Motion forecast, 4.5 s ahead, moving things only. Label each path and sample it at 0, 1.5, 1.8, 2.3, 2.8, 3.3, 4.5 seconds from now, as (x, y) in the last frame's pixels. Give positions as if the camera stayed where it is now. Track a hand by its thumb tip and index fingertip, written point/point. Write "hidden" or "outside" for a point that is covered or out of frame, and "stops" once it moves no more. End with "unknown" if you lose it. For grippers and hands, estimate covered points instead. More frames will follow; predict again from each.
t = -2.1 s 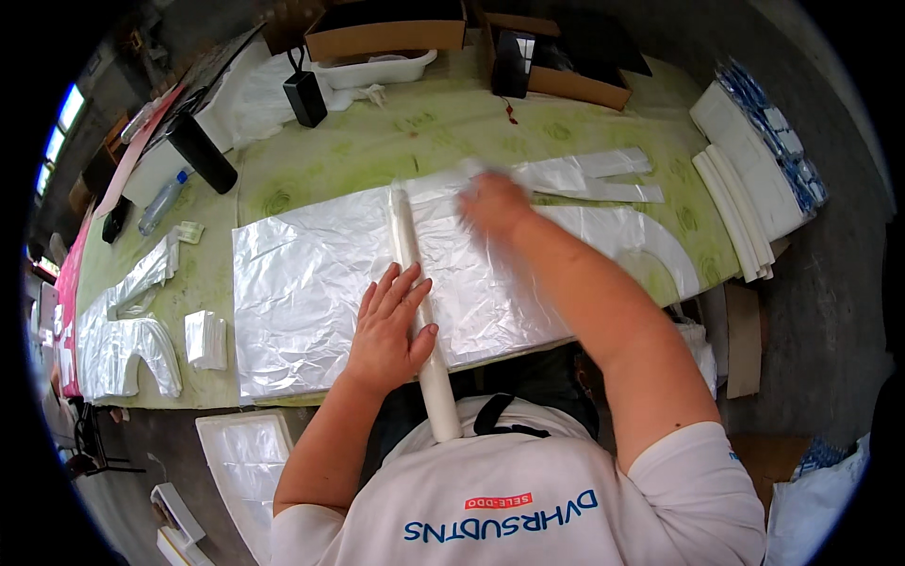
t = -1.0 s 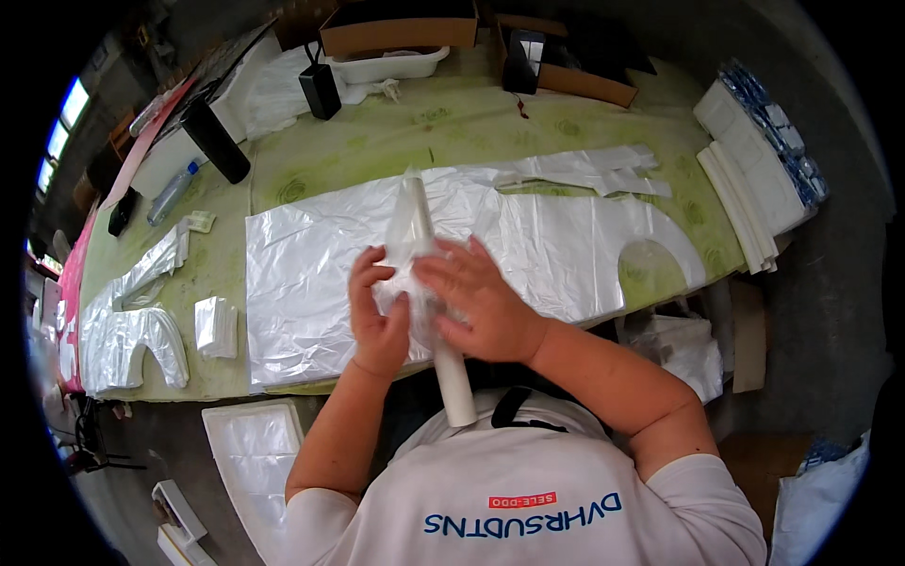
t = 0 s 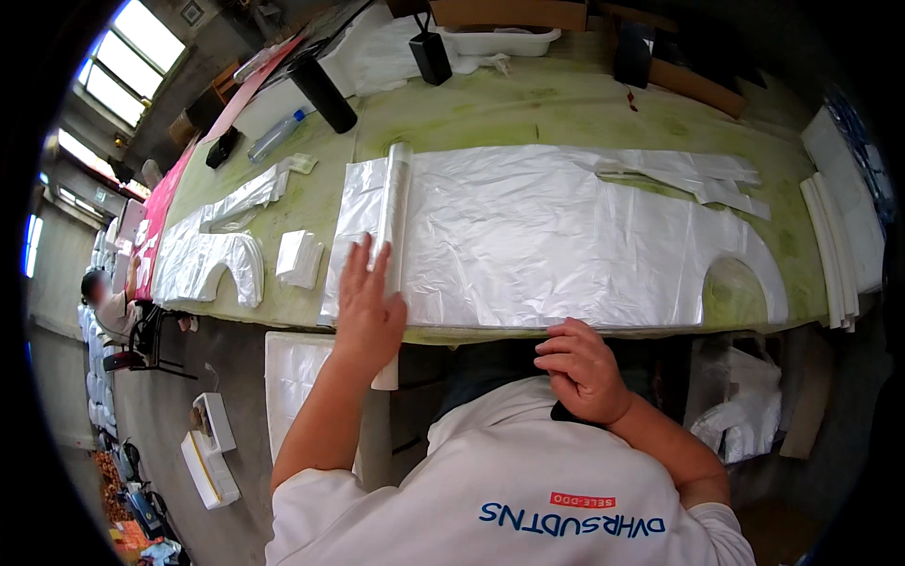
white foam tube: (390, 262) (484, 320) (488, 320) (504, 317) (504, 319) (501, 314) (593, 315)
thin white plastic apron: (379, 236) (486, 294) (486, 289) (501, 283) (500, 288) (497, 283) (578, 287)
left hand: (394, 299)/(384, 250) (495, 390)/(461, 322) (507, 379)/(472, 316) (518, 372)/(481, 310) (513, 374)/(477, 316) (515, 375)/(470, 321) (544, 213)/(526, 199)
right hand: (555, 371)/(543, 365) (492, 344)/(492, 353) (500, 353)/(503, 363) (520, 338)/(517, 338) (526, 343)/(514, 338) (513, 349)/(511, 353) (619, 379)/(613, 357)

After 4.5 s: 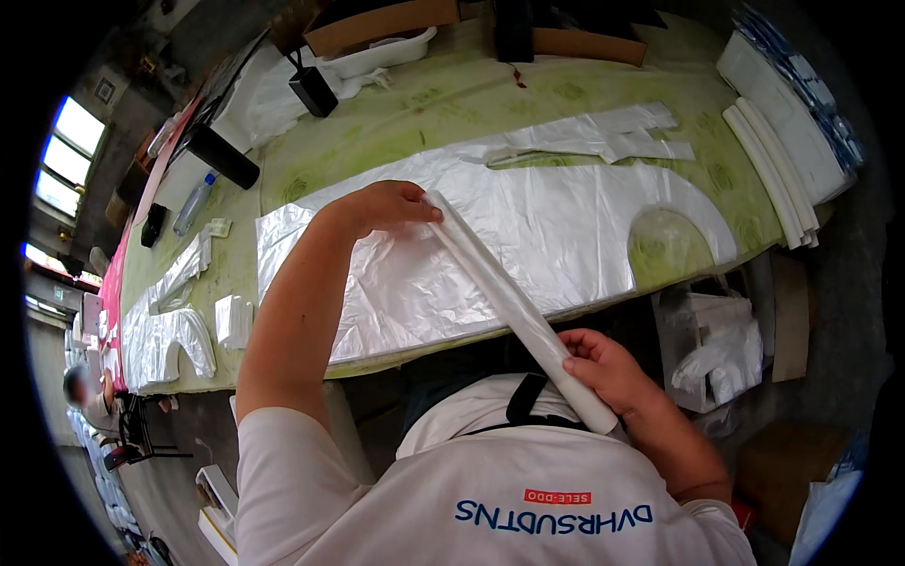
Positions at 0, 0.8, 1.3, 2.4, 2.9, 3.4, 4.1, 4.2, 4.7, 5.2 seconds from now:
white foam tube: (515, 308) (497, 298) (610, 408) (541, 161) stops
thin white plastic apron: (495, 283) (478, 274) (457, 261) (461, 274) (461, 264) (460, 261) (498, 297) (497, 293) (501, 263) (499, 277)
left hand: (443, 219)/(428, 208) (413, 187)/(411, 194) (412, 191)/(405, 182) (472, 355)/(506, 327) (456, 312)/(410, 246) (486, 328)/(476, 254) (463, 323)/(482, 297) (466, 315)/(480, 295) (479, 283)/(471, 245) (505, 340)/(503, 297)
right hand: (561, 364)/(552, 342) (533, 359)/(532, 331) (653, 470)/(653, 437) (542, 262)/(527, 222) (477, 272)/(482, 271) (486, 282)/(492, 255) (530, 316)/(523, 302) (526, 314)/(521, 302) (522, 285)/(531, 284) (518, 278)/(520, 248)

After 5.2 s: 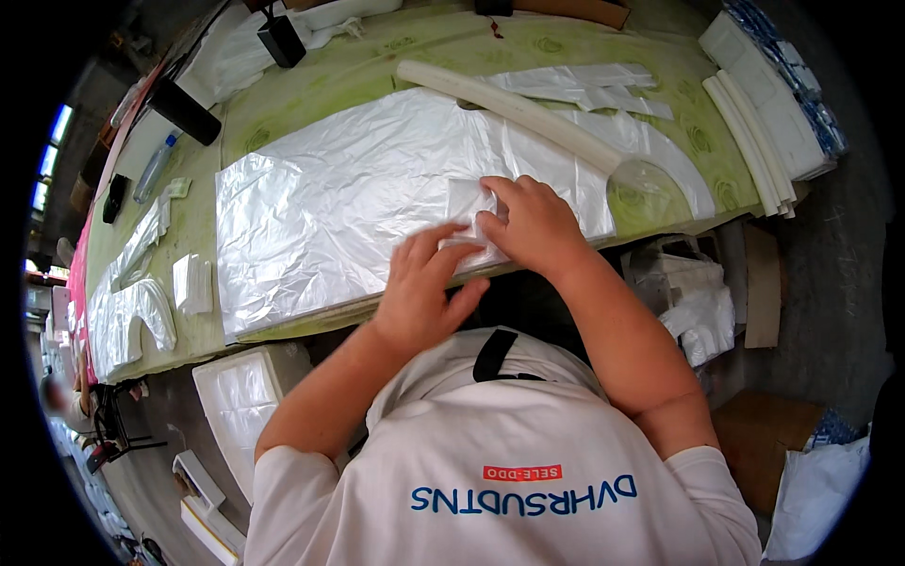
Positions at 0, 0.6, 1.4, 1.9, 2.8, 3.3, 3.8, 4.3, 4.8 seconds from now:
white foam tube: (518, 109) (518, 109) (518, 109) (518, 109) (518, 109) (518, 109) (518, 109) (501, 137) (484, 200)
thin white plastic apron: (471, 219) (468, 325) (212, 344) (209, 330) (210, 317) (210, 310) (206, 317) stops
stack of folded white aprons: (192, 284) (192, 284) (192, 284) (192, 284) (191, 258) stops
left hand: (478, 286)/(475, 239) (453, 304)/(452, 291) (206, 347)/(209, 338) (212, 319)/(184, 317) (219, 270)/(173, 273) (230, 321)/(202, 309) (203, 324)/(183, 305) (427, 240)/(409, 177) (508, 234)/(510, 191)
right hand: (491, 222)/(491, 191) (486, 294)/(486, 274) (477, 295)/(471, 282) (477, 302)/(472, 292) (480, 302)/(474, 294) (481, 306)/(475, 300) (598, 195)/(598, 158) (561, 231)/(559, 179) (517, 320)/(522, 248)

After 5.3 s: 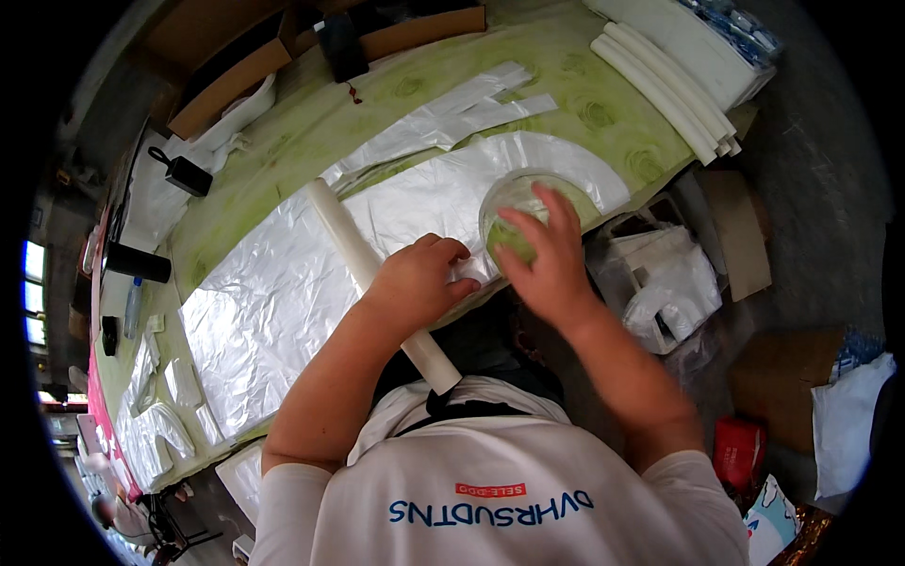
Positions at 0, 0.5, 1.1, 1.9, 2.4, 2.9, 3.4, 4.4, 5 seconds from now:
white foam tube: (375, 280) (375, 280) (375, 280) (355, 301) (333, 314) (338, 310) (335, 311) (324, 317) (293, 343)
thin white plastic apron: (375, 262) (349, 274) (310, 297) (294, 305) (287, 310) (283, 309) (281, 309) (267, 319) (237, 341)
left hand: (469, 287)/(458, 259) (328, 254)/(325, 249) (278, 306)/(254, 289) (350, 286)/(340, 271) (348, 336)/(326, 290) (351, 337)/(329, 290) (346, 334)/(318, 286) (331, 351)/(310, 326) (297, 360)/(283, 352)
right hand: (507, 246)/(510, 210) (435, 313)/(406, 275) (449, 346)/(432, 336) (415, 359)/(394, 346) (338, 236)/(328, 203) (567, 110)/(588, 76) (372, 228)/(368, 184) (337, 281)/(315, 243) (377, 396)/(357, 395)

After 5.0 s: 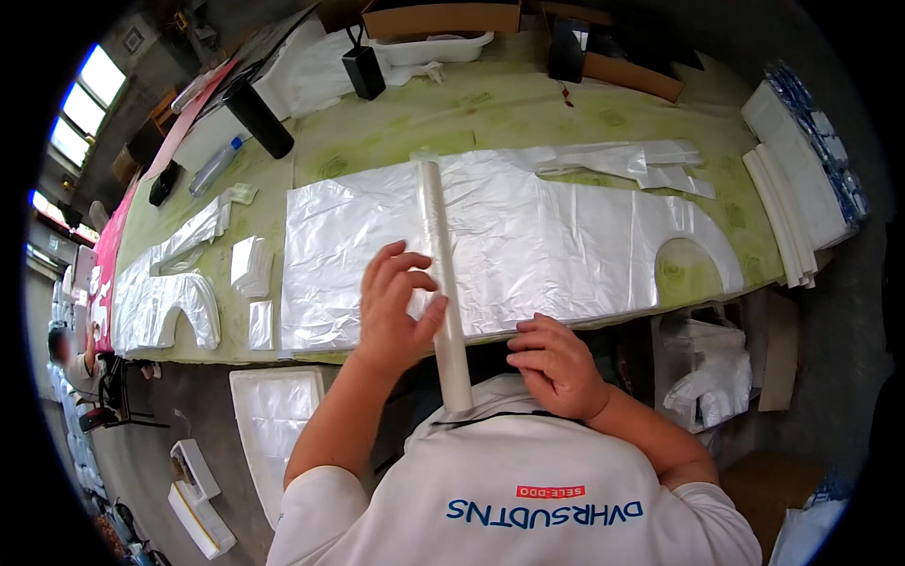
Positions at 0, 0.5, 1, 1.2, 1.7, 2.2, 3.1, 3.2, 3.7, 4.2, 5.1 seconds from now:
white foam tube: (443, 283) (383, 287) (372, 281) (351, 283) (325, 280) (287, 293) (458, 326) (457, 327) (459, 332) (463, 325) (542, 331)
thin white plastic apron: (382, 252) (351, 263) (347, 258) (338, 259) (322, 258) (289, 259) (455, 289) (454, 290) (453, 295) (459, 281) (508, 294)
left hand: (448, 302)/(441, 287) (373, 340)/(375, 305) (398, 331)/(387, 279) (356, 334)/(348, 285) (347, 328)/(320, 286) (308, 327)/(270, 288) (480, 386)/(427, 332) (480, 384)/(427, 331) (482, 385)/(437, 328) (469, 374)/(449, 340) (444, 239)/(439, 162)
right hand: (521, 368)/(511, 360) (535, 371)/(526, 365) (541, 371)/(532, 365) (548, 365)/(542, 356) (544, 367)/(536, 358) (544, 370)/(537, 361) (477, 342)/(472, 350) (479, 354)/(476, 363) (475, 348)/(476, 357) (484, 346)/(479, 351) (596, 375)/(589, 355)

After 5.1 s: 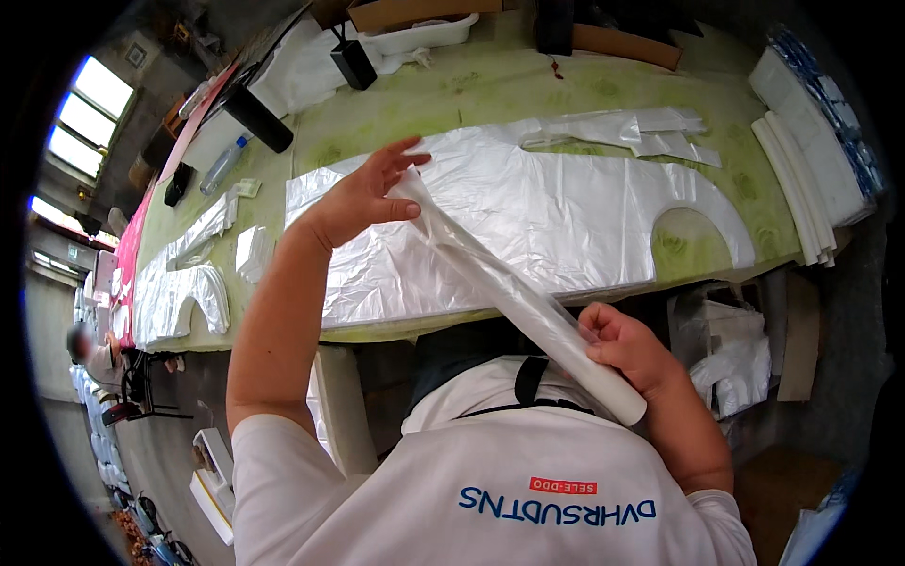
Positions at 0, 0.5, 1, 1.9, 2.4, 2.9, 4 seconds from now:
white foam tube: (527, 307) (520, 293) (515, 283) (511, 274) (570, 336) (663, 326) (549, 174)
thin white plastic apron: (488, 269) (493, 263) (497, 267) (494, 253) (488, 243) (481, 244) (481, 258)
left hand: (420, 216)/(418, 143) (400, 157)/(406, 158) (427, 200)/(433, 191) (422, 173)/(426, 173) (422, 166)/(422, 167) (453, 209)/(430, 162) (490, 335)/(519, 304)
right hand: (586, 355)/(579, 333) (582, 371)/(586, 345) (578, 371)/(586, 347) (551, 340)/(559, 302) (622, 430)/(623, 390) (677, 425)/(685, 387) (529, 306)/(509, 278)

